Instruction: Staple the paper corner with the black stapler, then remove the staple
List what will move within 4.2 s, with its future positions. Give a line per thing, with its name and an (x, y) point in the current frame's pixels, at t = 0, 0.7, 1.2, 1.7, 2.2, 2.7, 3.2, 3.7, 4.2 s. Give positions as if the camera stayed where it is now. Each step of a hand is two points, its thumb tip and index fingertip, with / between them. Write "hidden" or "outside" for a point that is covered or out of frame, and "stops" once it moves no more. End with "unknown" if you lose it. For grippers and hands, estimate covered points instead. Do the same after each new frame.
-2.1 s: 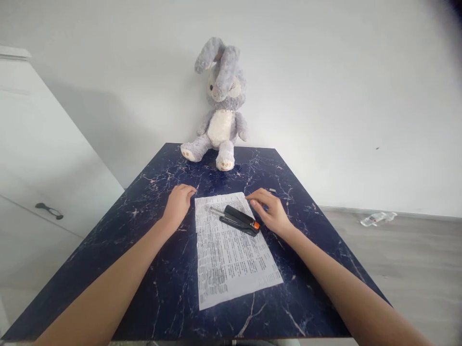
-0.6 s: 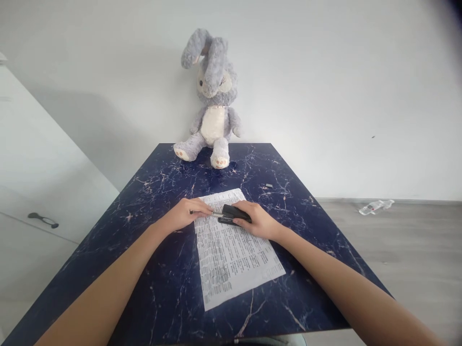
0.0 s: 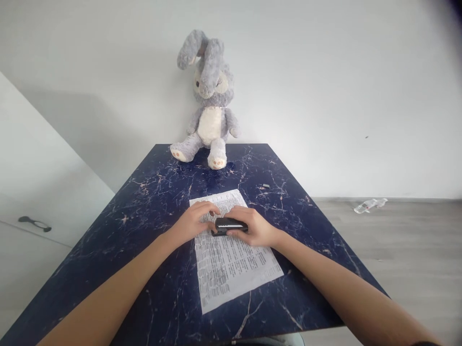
black stapler with orange button: (231, 226) (259, 198) (256, 209) (248, 210) (244, 214) (243, 201) (268, 223) (231, 222) (208, 233)
printed paper sheet: (231, 247) (224, 246) (222, 248) (221, 252) (221, 251) (219, 254) (258, 256) (225, 270) (183, 266)
left hand: (220, 224)/(218, 217) (213, 219)/(216, 204) (218, 225)/(223, 207) (227, 240)/(236, 219) (227, 239)/(235, 221) (213, 211)/(220, 212) (202, 205)/(207, 211) (198, 210)/(205, 214) (196, 221)/(204, 223)
right hand: (228, 234)/(223, 223) (258, 200)/(254, 197) (253, 213)/(247, 208) (241, 213)/(241, 212) (238, 218)/(240, 214) (236, 200)/(243, 199) (272, 195)/(264, 201) (211, 197)/(212, 186) (183, 199)/(177, 188)

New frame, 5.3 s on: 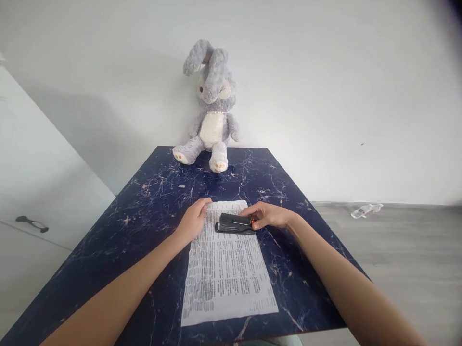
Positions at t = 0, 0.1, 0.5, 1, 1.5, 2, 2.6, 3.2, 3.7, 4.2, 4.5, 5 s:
black stapler with orange button: (235, 224) (235, 224) (232, 220) (230, 207) (231, 204) (233, 220) (231, 221) stops
small strip of staples: (182, 185) (182, 185) (182, 185) (182, 185) (182, 185) (182, 185) (182, 185) (185, 195) (197, 200) (205, 207) hidden hidden
left hand: (206, 203)/(213, 201) (204, 203)/(212, 201) (200, 197)/(207, 196) (211, 203)/(216, 201) (206, 198)/(209, 198) (219, 220)/(217, 215) (178, 191)/(181, 183) (183, 196)/(189, 191) (199, 198)/(206, 198) (208, 210)/(211, 208) (214, 218)/(216, 217) (214, 220)/(215, 219)
right hand: (255, 231)/(238, 222) (257, 232)/(239, 222) (234, 227)/(224, 218) (237, 213)/(222, 210) (240, 209)/(228, 203) (230, 219)/(225, 206) (263, 194)/(263, 193) (238, 205)/(232, 201) (228, 223)/(220, 209) stops

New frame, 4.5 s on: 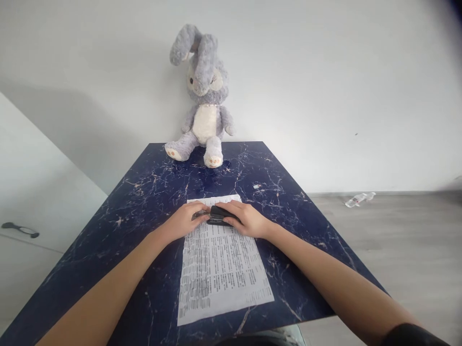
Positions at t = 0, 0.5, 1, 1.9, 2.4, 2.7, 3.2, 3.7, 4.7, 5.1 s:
black stapler with orange button: (224, 216) (223, 216) (226, 215) (228, 226) (245, 226) (266, 222) (217, 224) (204, 229) (253, 198) (247, 207)
printed paper sheet: (221, 254) (221, 254) (221, 254) (221, 254) (251, 247) (265, 241) (217, 248) (201, 253) (215, 241) (214, 244)
left hand: (209, 216)/(211, 214) (209, 217)/(210, 216) (202, 220)/(209, 216) (207, 206)/(209, 193) (206, 207)/(210, 202) (203, 203)/(209, 202) (157, 184)/(167, 187) (155, 182)/(164, 186) (196, 199)/(199, 196) (198, 201)/(202, 193)
right hand: (226, 220)/(216, 205) (226, 220)/(216, 206) (229, 216)/(219, 204) (227, 234)/(217, 221) (249, 232)/(248, 229) (271, 192)/(256, 191) (200, 202)/(196, 187) (191, 206)/(186, 191) (256, 202)/(255, 199) (255, 214)/(246, 206)

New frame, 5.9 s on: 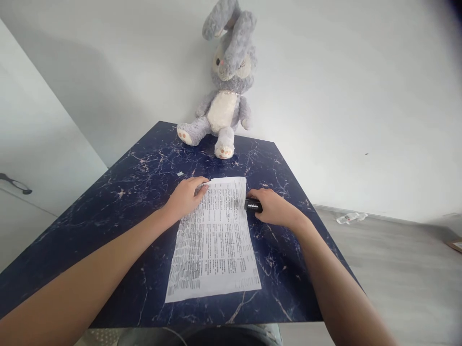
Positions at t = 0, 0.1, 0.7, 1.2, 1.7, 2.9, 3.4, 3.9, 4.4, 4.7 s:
black stapler with orange button: (254, 205) (252, 204) (251, 209) (249, 210) (247, 210) (240, 211) (261, 199) (203, 212) (233, 216) (217, 221)
printed paper sheet: (213, 236) (212, 236) (214, 234) (213, 238) (211, 241) (209, 236) (208, 240) (207, 241) (237, 242) (223, 253)
left hand: (207, 186)/(210, 183) (206, 185)/(209, 183) (208, 186)/(210, 184) (210, 189)/(213, 187) (212, 191)/(215, 188) (207, 185)/(211, 184) (206, 190)/(210, 186) (163, 165)/(172, 166) (185, 179)/(193, 176) (179, 179)/(182, 173)

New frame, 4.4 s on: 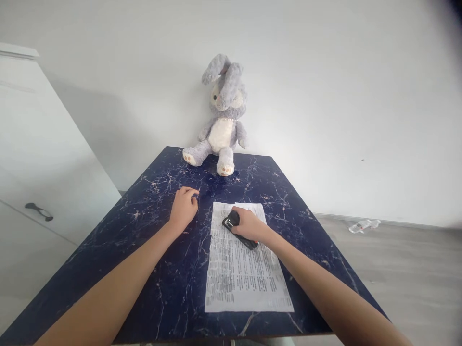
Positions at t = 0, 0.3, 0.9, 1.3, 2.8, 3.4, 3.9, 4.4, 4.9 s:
black stapler with orange button: (239, 230) (224, 235) (222, 236) (222, 234) (227, 235) (278, 233) (214, 228) (209, 228) (217, 227)
printed paper sheet: (244, 255) (231, 265) (230, 264) (230, 264) (230, 264) (277, 262) (218, 253) (223, 253) (223, 253)
left hand: (193, 197)/(200, 194) (187, 197)/(190, 192) (199, 199)/(206, 196) (202, 200)/(209, 197) (169, 185)/(180, 192) (184, 185)/(191, 195) (184, 189)/(192, 198) (186, 188)/(193, 200) (205, 199)/(207, 209)
right hand: (235, 229)/(235, 221) (221, 236)/(220, 227) (219, 235)/(219, 226) (221, 233)/(219, 226) (196, 206)/(193, 195) (252, 205)/(246, 195) (186, 207)/(181, 196) (186, 207)/(179, 202) (219, 234)/(210, 217)

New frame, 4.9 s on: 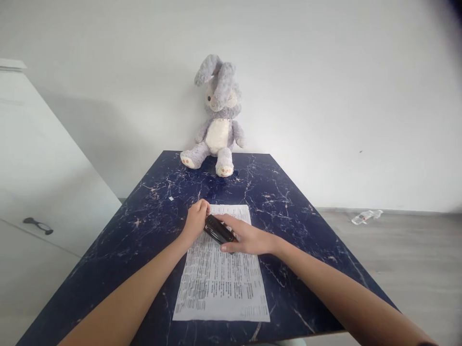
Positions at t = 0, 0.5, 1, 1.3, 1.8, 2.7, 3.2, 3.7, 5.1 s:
black stapler with orange button: (220, 231) (222, 233) (222, 234) (223, 226) (227, 211) (229, 228) (230, 227) (230, 227) (232, 218)
left hand: (206, 202)/(209, 213) (205, 201)/(209, 210) (192, 192)/(207, 205) (190, 190)/(204, 199) (217, 205)/(220, 203) (231, 219)/(235, 218) (176, 206)/(186, 194) (184, 202)/(195, 201) (215, 205)/(215, 209)
right hand: (223, 239)/(213, 221) (235, 248)/(222, 231) (232, 243)/(223, 228) (228, 234)/(217, 222) (239, 217)/(225, 211) (234, 228)/(222, 222) (273, 196)/(270, 196) (283, 196)/(275, 193) (236, 223)/(231, 213)

